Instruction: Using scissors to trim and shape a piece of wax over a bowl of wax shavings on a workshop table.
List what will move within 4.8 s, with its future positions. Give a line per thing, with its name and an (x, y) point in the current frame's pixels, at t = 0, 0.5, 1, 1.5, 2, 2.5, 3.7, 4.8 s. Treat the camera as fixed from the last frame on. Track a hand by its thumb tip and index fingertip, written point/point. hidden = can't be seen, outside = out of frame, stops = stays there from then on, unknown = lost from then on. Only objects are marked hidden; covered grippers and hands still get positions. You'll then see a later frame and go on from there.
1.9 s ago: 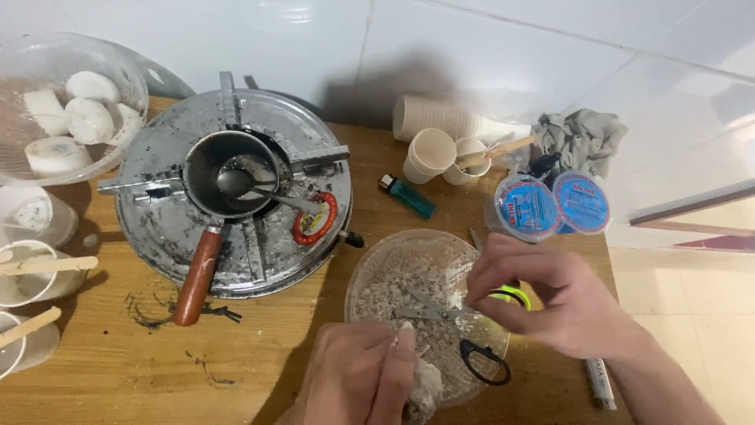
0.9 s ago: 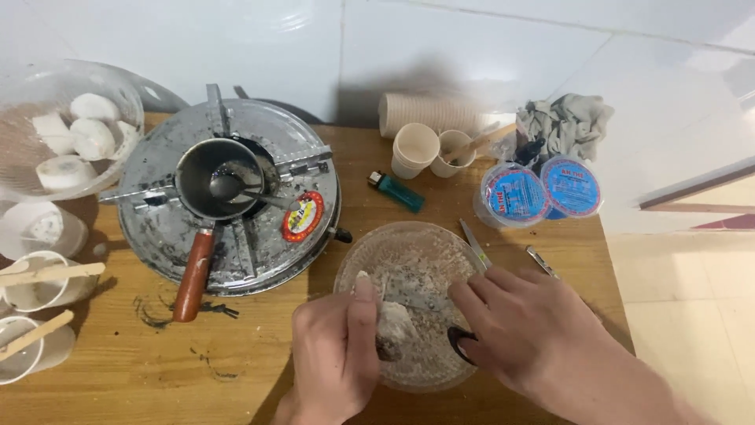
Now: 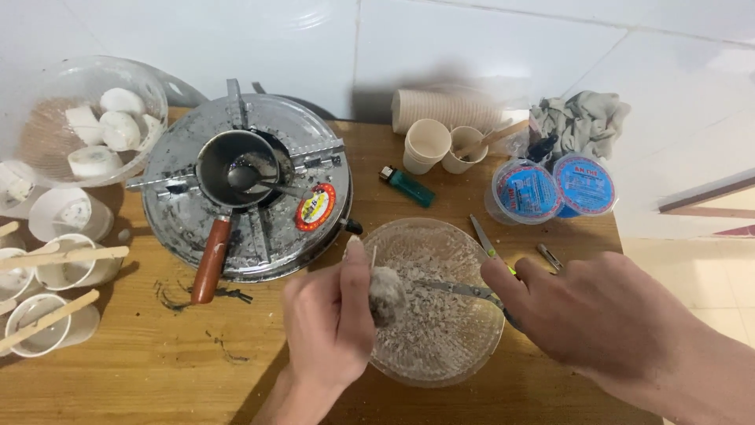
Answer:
black-handled scissors: (486, 294) (498, 309) (516, 296) (512, 315) (510, 296) (539, 315) (529, 327) (526, 338)
grey-white wax candle with wick: (386, 295) hidden hidden hidden hidden (422, 259) (426, 237) (439, 269)
left hand: (359, 256)/(360, 321) (445, 238)/(422, 291) (426, 226)/(398, 266) (443, 216)/(400, 268) (464, 248)/(430, 272) (397, 226)/(400, 271) (386, 177)/(437, 266) (457, 297)/(441, 265)
right hand: (550, 293)/(511, 278) (518, 347)/(539, 288) (546, 345)/(579, 277) (546, 365)/(571, 289) (538, 343)/(579, 278) (537, 327)/(545, 336) (538, 354)/(546, 317) (496, 389)/(558, 343)

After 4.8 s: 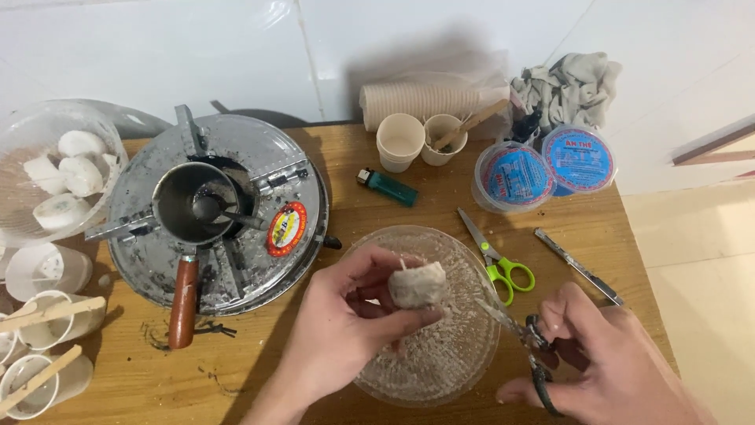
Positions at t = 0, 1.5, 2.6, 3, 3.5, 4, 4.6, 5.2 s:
black-handled scissors: (527, 338) (522, 357) (475, 339) (469, 345) (469, 342) stops
grey-white wax candle with wick: (418, 286) (410, 288) (423, 309) (420, 304) (401, 293) (419, 305) (403, 295) (414, 303)
left hand: (439, 315)/(420, 280) (404, 304)/(406, 271) (431, 335)/(412, 302) (426, 335)/(395, 299) (418, 324)/(374, 281) (427, 336)/(393, 288) (421, 325)/(381, 276) (429, 331)/(394, 281)
right hand: (500, 396)/(562, 342) (499, 408)/(561, 360) (463, 365)/(528, 365) (442, 390)/(516, 358) (456, 368)/(522, 360) (441, 385)/(513, 348) (460, 371)/(514, 347) (454, 351)/(513, 368)

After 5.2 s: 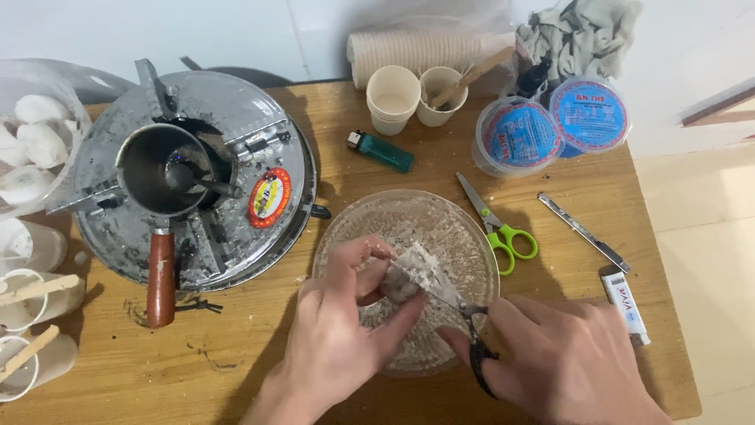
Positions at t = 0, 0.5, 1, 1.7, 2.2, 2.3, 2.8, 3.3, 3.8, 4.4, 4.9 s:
black-handled scissors: (465, 311) (468, 307) (465, 308) (465, 306) (461, 303) (461, 302) (464, 300) (463, 308) (465, 304) (469, 303) (477, 299)
grey-white wax candle with wick: (405, 275) (408, 281) (394, 269) (399, 270) (411, 274) (408, 272) (406, 271) (402, 267) (407, 285) (400, 296) (398, 288)
left hand: (422, 304)/(383, 251) (417, 313)/(388, 252) (412, 301)/(373, 248) (414, 297)/(381, 251) (419, 301)/(401, 257) (417, 297)/(394, 256) (414, 300)/(388, 251) (411, 297)/(375, 247) (411, 319)/(382, 245) (414, 326)/(389, 211) (414, 316)/(381, 212)
right hand: (449, 324)/(511, 340) (439, 341)/(517, 327) (449, 324)/(509, 334) (450, 325)/(508, 329) (435, 330)/(508, 326) (441, 325)/(509, 330) (434, 335)/(515, 330) (450, 323)/(513, 338) (438, 333)/(525, 323) (455, 317)/(532, 317) (474, 305)/(541, 318)

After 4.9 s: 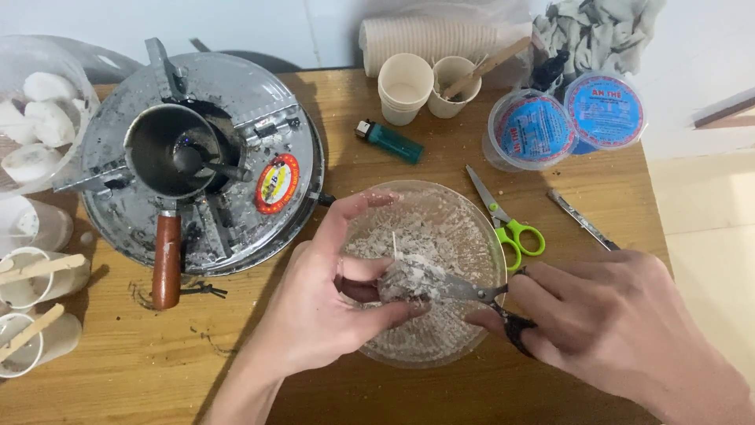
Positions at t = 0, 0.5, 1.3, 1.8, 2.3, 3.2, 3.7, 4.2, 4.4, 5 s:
grey-white wax candle with wick: (407, 281) (409, 286) (410, 272) (417, 274) (419, 277) (418, 269) (413, 273) (416, 285) (415, 272) (417, 275)
left hand: (422, 310)/(391, 204) (424, 318)/(408, 215) (416, 303)/(405, 208) (424, 307)/(413, 221) (427, 316)/(418, 219) (426, 306)/(402, 205) (418, 301)/(389, 191) (421, 318)/(412, 193) (429, 306)/(401, 182) (422, 312)/(410, 180)
right hand: (483, 302)/(551, 317) (462, 311)/(544, 314) (479, 301)/(538, 310) (464, 304)/(533, 311) (451, 323)/(529, 309) (460, 306)/(525, 312) (474, 300)/(541, 314) (464, 314)/(551, 316) (469, 297)/(539, 312) (461, 308)/(542, 313)

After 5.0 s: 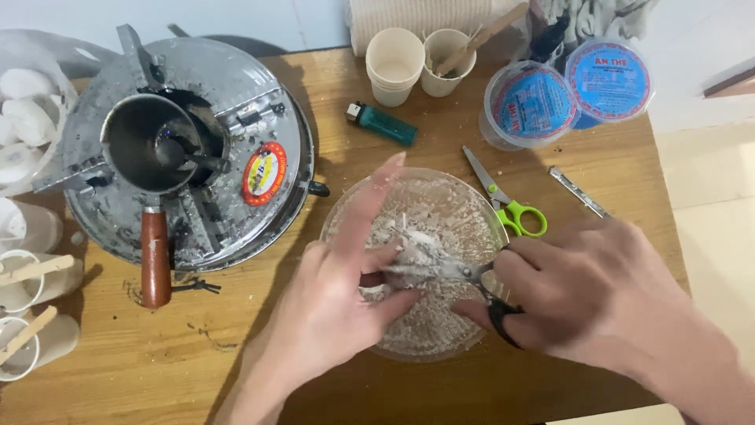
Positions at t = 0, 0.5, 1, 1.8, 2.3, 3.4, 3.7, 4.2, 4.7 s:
black-handled scissors: (473, 274) (480, 276) (471, 271) (476, 285) (469, 304) (489, 321) (484, 322) (491, 320) (495, 321)
grey-white wax candle with wick: (410, 263) (410, 257) (413, 252) (399, 238) (412, 251) (410, 289) stops
left hand: (418, 301)/(398, 163) (418, 294)/(371, 156) (421, 279)/(365, 177) (417, 262)/(339, 209) (421, 271)/(366, 245) (404, 310)/(369, 184) (412, 313)/(373, 188) (403, 313)/(371, 188) (402, 314)/(376, 194)
right hand: (458, 295)/(543, 298) (471, 298)/(552, 302) (457, 282)/(531, 301) (448, 323)/(531, 323) (444, 336)/(518, 358) (466, 362)/(551, 351) (458, 379)/(546, 352) (464, 380)/(545, 347) (465, 368)/(552, 346)

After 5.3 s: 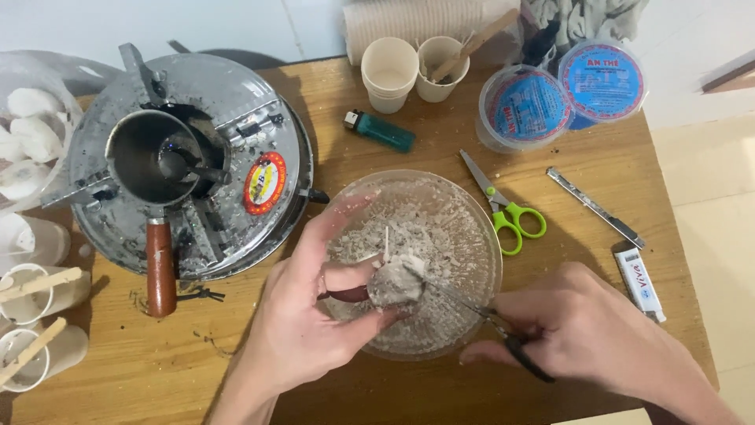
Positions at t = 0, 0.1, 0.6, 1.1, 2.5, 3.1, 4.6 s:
black-handled scissors: (488, 315) (489, 314) (482, 308) (475, 311) (482, 306) (481, 307) (457, 304)
grey-white wax candle with wick: (396, 283) (395, 284) (395, 283) (395, 281) (394, 273) (394, 269) (376, 240)
left hand: (399, 311)/(360, 202) (402, 315)/(360, 195) (403, 319)/(375, 204) (401, 314)/(386, 207) (402, 308)/(383, 216) (405, 307)/(382, 210) (369, 265)/(352, 214)
right hand: (464, 357)/(536, 338) (465, 365)/(543, 332) (463, 349)/(547, 333) (455, 362)/(535, 336) (466, 345)/(536, 332) (463, 345)/(536, 335) (440, 327)/(503, 320)

